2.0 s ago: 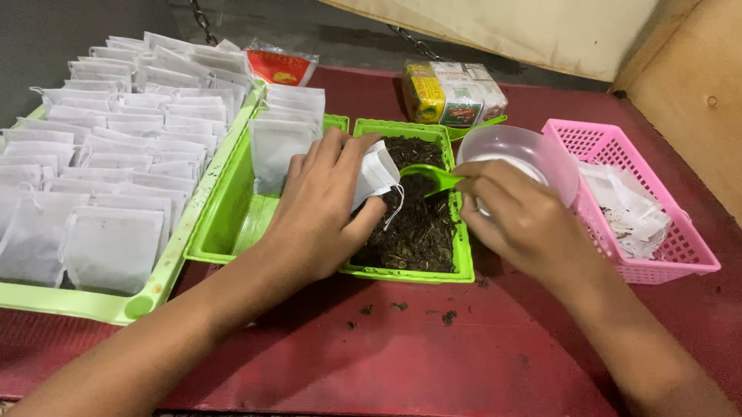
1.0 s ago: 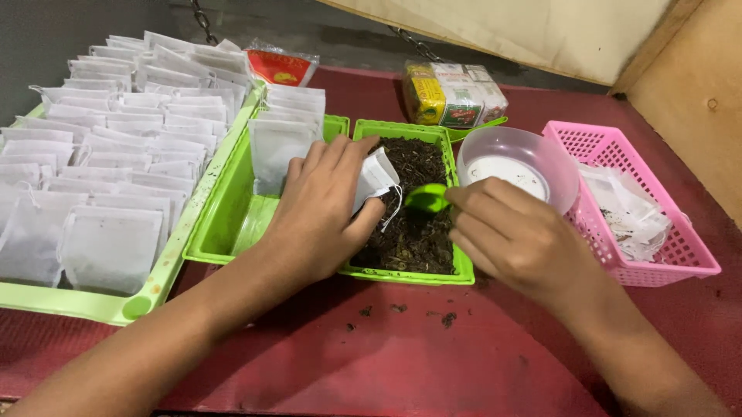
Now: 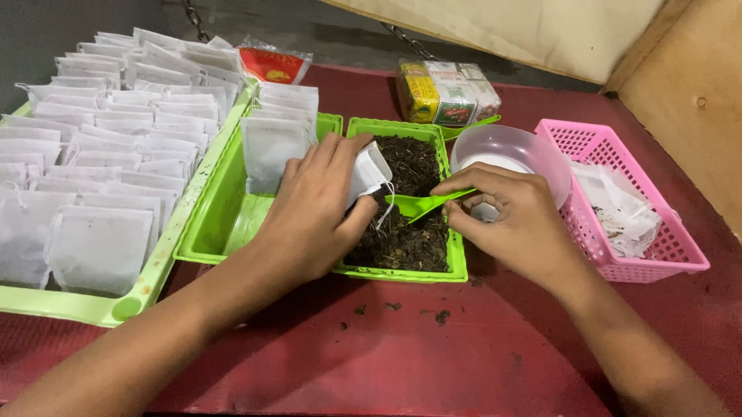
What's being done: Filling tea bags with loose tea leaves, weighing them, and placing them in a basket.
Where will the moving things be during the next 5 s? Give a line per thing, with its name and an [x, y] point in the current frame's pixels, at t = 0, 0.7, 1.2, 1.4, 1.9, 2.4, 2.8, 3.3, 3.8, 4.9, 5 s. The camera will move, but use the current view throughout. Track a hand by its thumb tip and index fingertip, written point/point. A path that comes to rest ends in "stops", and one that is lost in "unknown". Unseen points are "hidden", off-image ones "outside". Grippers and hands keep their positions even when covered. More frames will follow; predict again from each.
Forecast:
green plastic spoon: [422, 205] [430, 166] [422, 198] [421, 200] [446, 176] stops
white drawstring tea bag: [366, 173] [366, 176] [365, 175] [366, 176] [365, 180] [367, 191] stops
left hand: [371, 199]/[372, 143] [368, 197]/[373, 140] [367, 195]/[371, 145] [366, 195]/[371, 144] [371, 199]/[371, 146] [376, 212]/[377, 165] stops
right hand: [445, 204]/[433, 193] [452, 194]/[441, 176] [444, 199]/[436, 197] [441, 199]/[432, 192] [481, 170]/[474, 170] [475, 175]/[476, 175] [478, 178]/[472, 172] [480, 174]/[474, 173] stops

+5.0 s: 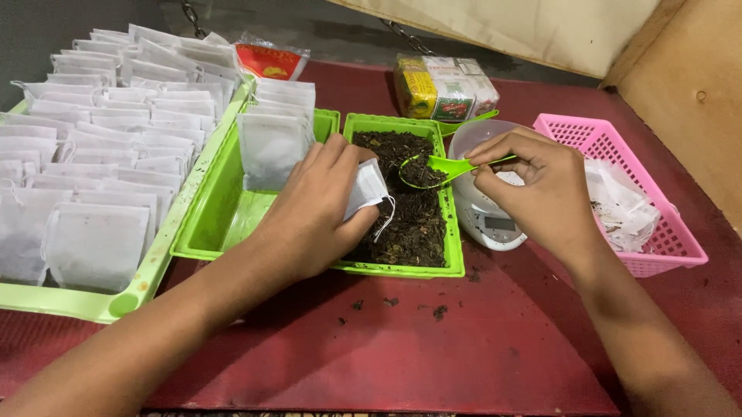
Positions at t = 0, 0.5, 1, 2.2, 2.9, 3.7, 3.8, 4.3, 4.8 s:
green plastic spoon: [445, 169] [444, 173] [444, 180] [410, 189] [416, 184] hidden hidden hidden hidden
white drawstring tea bag: [364, 189] [365, 191] [369, 200] [372, 202] [352, 180] [407, 185] [405, 180] [408, 199] [409, 182]
left hand: [372, 207]/[373, 164] [373, 209]/[375, 166] [383, 225]/[384, 173] [401, 218]/[406, 182] [354, 150]/[398, 158] [407, 215]/[410, 189] [402, 204]/[410, 171] [408, 212]/[411, 198] [402, 200]/[420, 175]
right hand: [481, 171]/[473, 167] [475, 170]/[470, 168] [485, 170]/[477, 169] [458, 233]/[438, 206] [440, 196]/[442, 189] [416, 216]/[426, 211] [420, 215]/[421, 187] [424, 204]/[443, 212] [424, 203]/[430, 190]

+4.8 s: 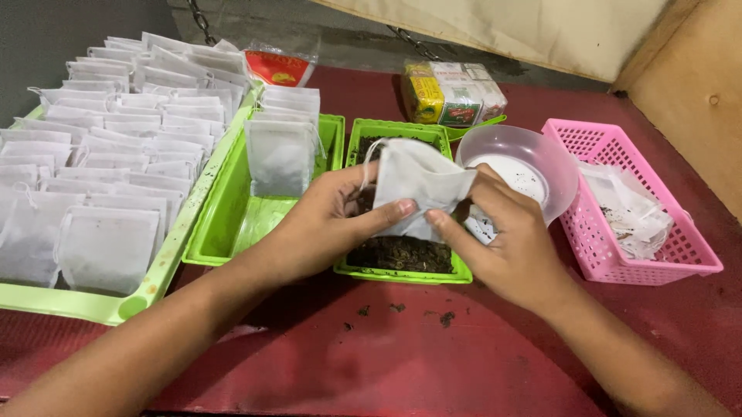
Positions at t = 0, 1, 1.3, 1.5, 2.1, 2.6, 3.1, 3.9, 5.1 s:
white drawstring tea bag: [417, 191] [415, 195] [427, 184] [426, 184] [485, 162] [519, 158] [522, 160] [511, 163] [511, 163]
left hand: [411, 210]/[428, 184] [409, 206]/[388, 204] [420, 223]/[424, 198] [420, 228]/[422, 199] [496, 162]/[491, 158] [517, 155]/[517, 137] [505, 151]/[512, 124] [478, 155]/[471, 145] [479, 155]/[477, 142]
right hand: [433, 213]/[439, 200] [435, 207]/[441, 199] [437, 212]/[454, 176] [436, 213]/[440, 205] [509, 161]/[513, 182] [539, 163]/[554, 141] [546, 179]/[548, 171] [546, 182]/[552, 158] [545, 180]/[546, 173]

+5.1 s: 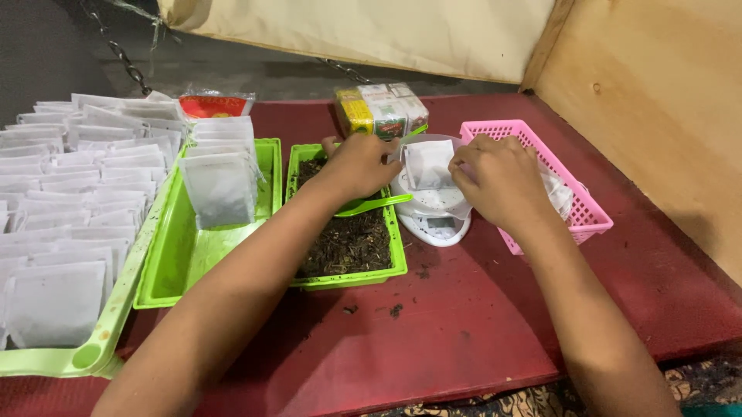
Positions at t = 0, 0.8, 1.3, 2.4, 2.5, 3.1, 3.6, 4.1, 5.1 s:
left hand: [400, 161]/[399, 151] [406, 170]/[399, 142] [407, 169]/[399, 145] [394, 168]/[402, 146] [392, 166]/[401, 147] [396, 178]/[403, 148] [398, 179]/[401, 145] [402, 178]/[400, 146] [399, 208]/[393, 139]

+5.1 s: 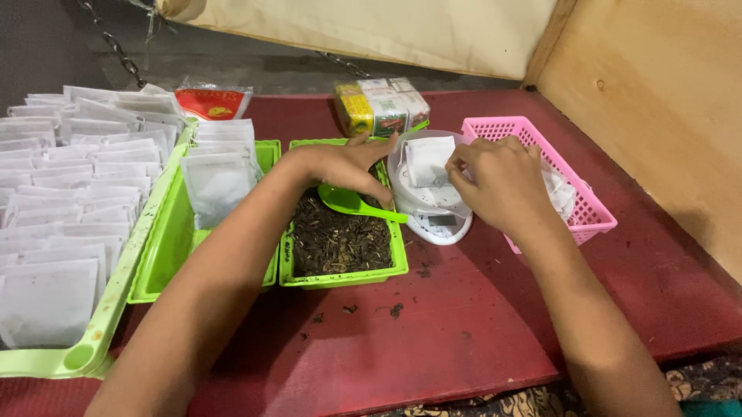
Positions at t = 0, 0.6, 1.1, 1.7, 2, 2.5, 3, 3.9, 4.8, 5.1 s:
left hand: [401, 206]/[395, 136] [400, 193]/[400, 138] [394, 190]/[398, 139] [394, 169]/[400, 139] [398, 182]/[404, 143] [393, 171]/[399, 142] [396, 172]/[404, 144] [398, 183]/[403, 139] [401, 144]/[407, 139] [401, 127]/[399, 131]
right hand: [455, 170]/[457, 170] [454, 172]/[458, 172] [457, 173]/[458, 171] [456, 172]/[458, 171] [454, 173]/[457, 171] [456, 172]/[458, 171] [455, 172]/[459, 173] [456, 174]/[458, 173] [447, 175]/[448, 174] [459, 157]/[454, 151]

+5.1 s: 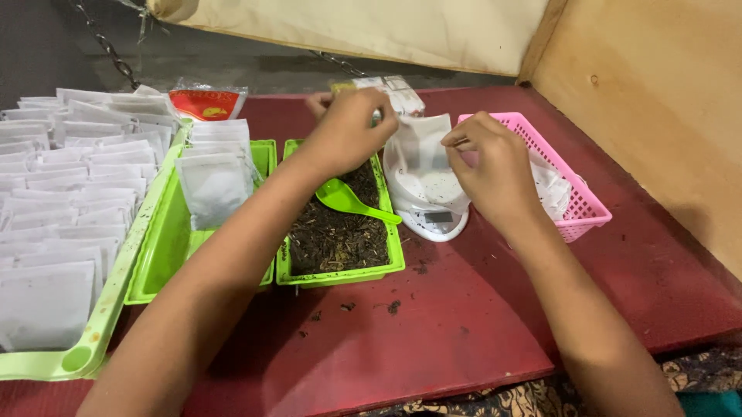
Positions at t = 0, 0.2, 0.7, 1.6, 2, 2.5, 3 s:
white drawstring tea bag: [422, 144] [424, 116] [304, 162] [203, 204] [215, 210] stops
white drawstring tea bag: hidden hidden hidden hidden hidden [513, 164] [514, 147]
left hand: [392, 124]/[389, 129] [396, 119]/[394, 95] [273, 158]/[281, 159] [183, 199]/[192, 168] [288, 157]/[293, 115] [517, 169]/[495, 164] [514, 148]/[496, 131]
right hand: [450, 154]/[445, 148] [454, 135]/[446, 137] [339, 186]/[320, 166] [240, 194]/[240, 182] [518, 120]/[533, 132] [525, 182]/[522, 171] [537, 145]/[531, 145]

